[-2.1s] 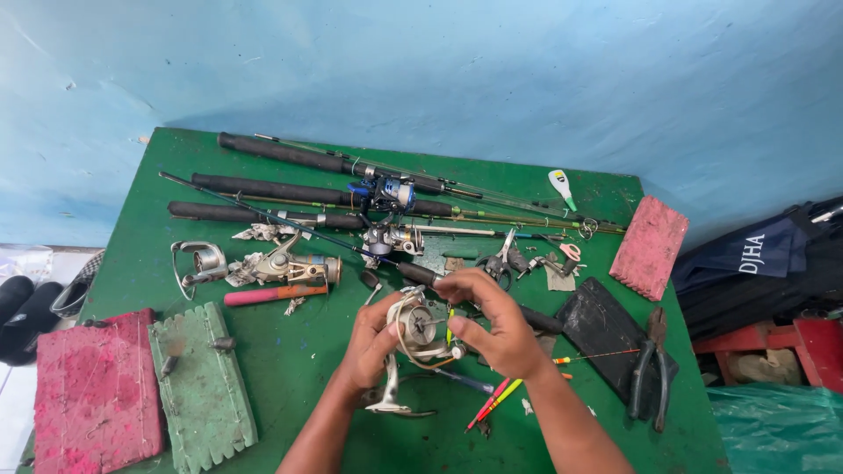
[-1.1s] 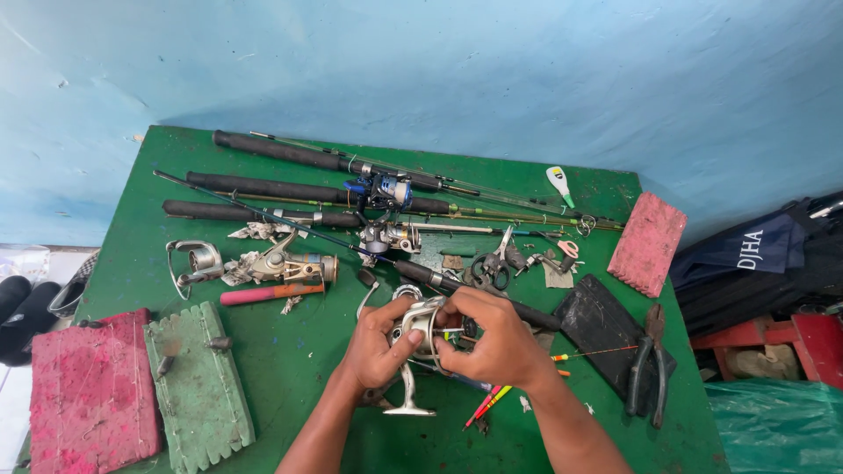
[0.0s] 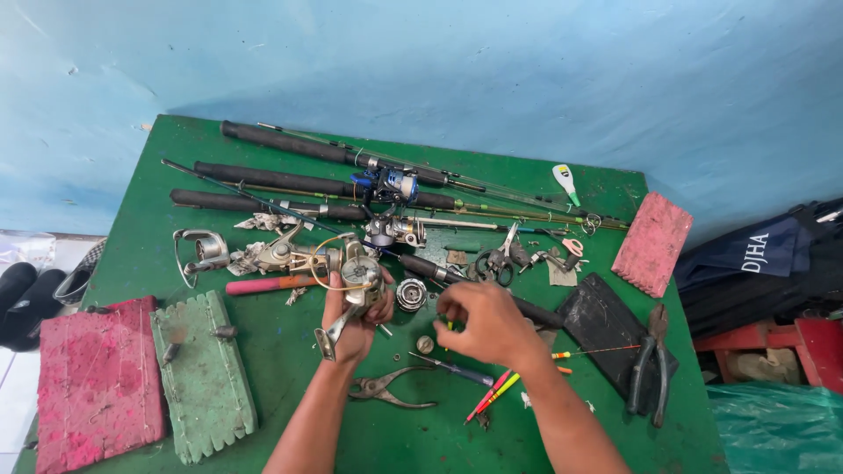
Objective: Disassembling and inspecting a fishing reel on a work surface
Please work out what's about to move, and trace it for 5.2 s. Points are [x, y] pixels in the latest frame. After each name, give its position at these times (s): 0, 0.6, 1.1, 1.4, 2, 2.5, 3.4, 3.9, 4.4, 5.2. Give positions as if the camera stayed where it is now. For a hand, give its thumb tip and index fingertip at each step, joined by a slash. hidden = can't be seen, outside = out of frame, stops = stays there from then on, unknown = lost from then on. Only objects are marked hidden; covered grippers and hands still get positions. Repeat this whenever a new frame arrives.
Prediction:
silver spinning reel body: [356, 298] [379, 297] [410, 315] [413, 322] [406, 307] [328, 290] [310, 277] [332, 259] [382, 283] [328, 286]
silver reel rotor with gold bail wire: [360, 274] [384, 269] [421, 298] [430, 308] [451, 312] [401, 304] [362, 336] [369, 337] [368, 320] [367, 294]
dark blue-handled screwdriver: [461, 371] [461, 371] [461, 371] [461, 371] [461, 371] [461, 371] [458, 371] [456, 370] [461, 359] [388, 323]
left hand: [332, 268]/[390, 277] [371, 293]/[386, 277] [406, 329]/[423, 271] [411, 334]/[432, 281] [388, 300]/[426, 287] [281, 264]/[339, 272] [258, 273]/[313, 254] [326, 280]/[325, 233] [381, 300]/[384, 253] [313, 310]/[334, 249]
right hand: [438, 325]/[447, 314] [429, 332]/[425, 322] [440, 359]/[446, 264] [432, 364]/[436, 272] [445, 336]/[455, 288] [396, 327]/[405, 285] [374, 357]/[376, 307] [454, 376]/[465, 361] [461, 367]/[456, 355] [369, 324]/[378, 311]

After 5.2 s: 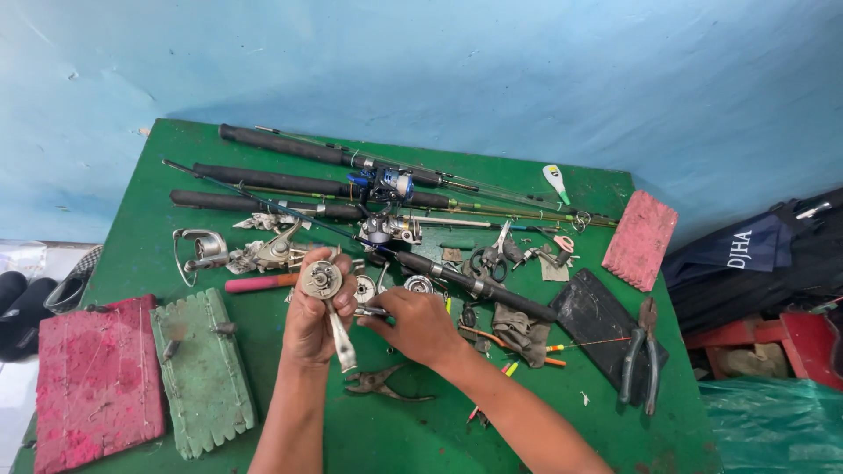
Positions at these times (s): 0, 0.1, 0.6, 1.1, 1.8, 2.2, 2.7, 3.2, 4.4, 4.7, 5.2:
silver spinning reel body: [323, 282] [325, 282] [399, 292] [387, 302] [397, 298] [408, 304] [404, 302] [354, 275] [379, 298] [381, 307] [386, 312]
dark blue-handled screwdriver: [382, 312] [384, 311] [468, 279] [474, 290] [477, 287] [476, 290] [498, 276] [462, 287] [491, 284] [477, 309] [472, 314]
left hand: [309, 304]/[328, 246] [313, 305]/[327, 247] [402, 303]/[403, 268] [406, 330]/[386, 282] [422, 320]/[412, 275] [441, 328]/[433, 286] [438, 322]/[427, 283] [347, 285]/[351, 254] [392, 318]/[390, 283] [408, 323]/[400, 300] [412, 328]/[408, 307]
right hand: [363, 321]/[372, 307] [362, 330]/[364, 297] [465, 291]/[452, 255] [467, 301]/[437, 276] [436, 314]/[436, 291] [437, 311]/[438, 297] [462, 292]/[463, 280] [453, 304]/[451, 286] [491, 305]/[471, 274] [471, 325]/[442, 297] [471, 323]/[444, 305]

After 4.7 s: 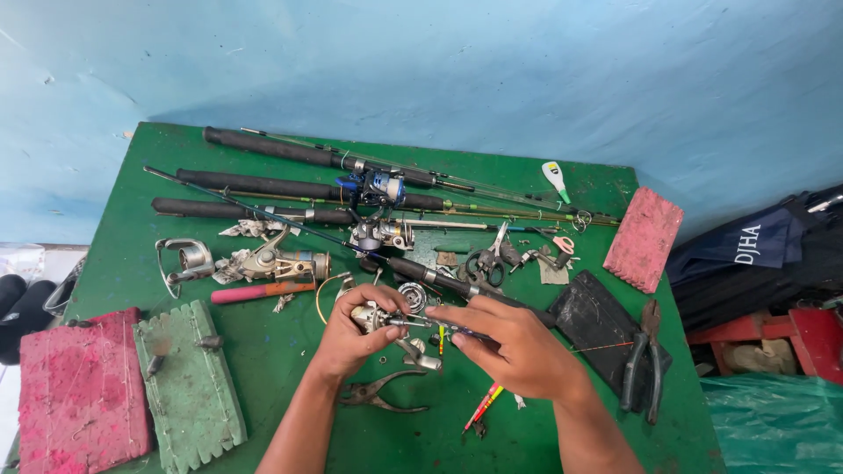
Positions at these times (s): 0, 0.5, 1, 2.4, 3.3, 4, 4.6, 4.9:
dark blue-handled screwdriver: [464, 332] [460, 338] [466, 349] [455, 355] [448, 350] [445, 346] [442, 338] [442, 338]
left hand: [399, 335]/[390, 312] [402, 340]/[399, 319] [407, 335]/[407, 327] [384, 311]/[396, 324] [391, 307]/[400, 323] [397, 308]/[405, 327] [390, 301]/[401, 316] [392, 304]/[403, 317]
right hand: [462, 340]/[432, 312] [462, 339]/[433, 321] [464, 350]/[436, 331] [449, 360]/[416, 331] [445, 350]/[419, 330] [450, 342]/[443, 345] [443, 333]/[426, 317] [451, 336]/[444, 326]

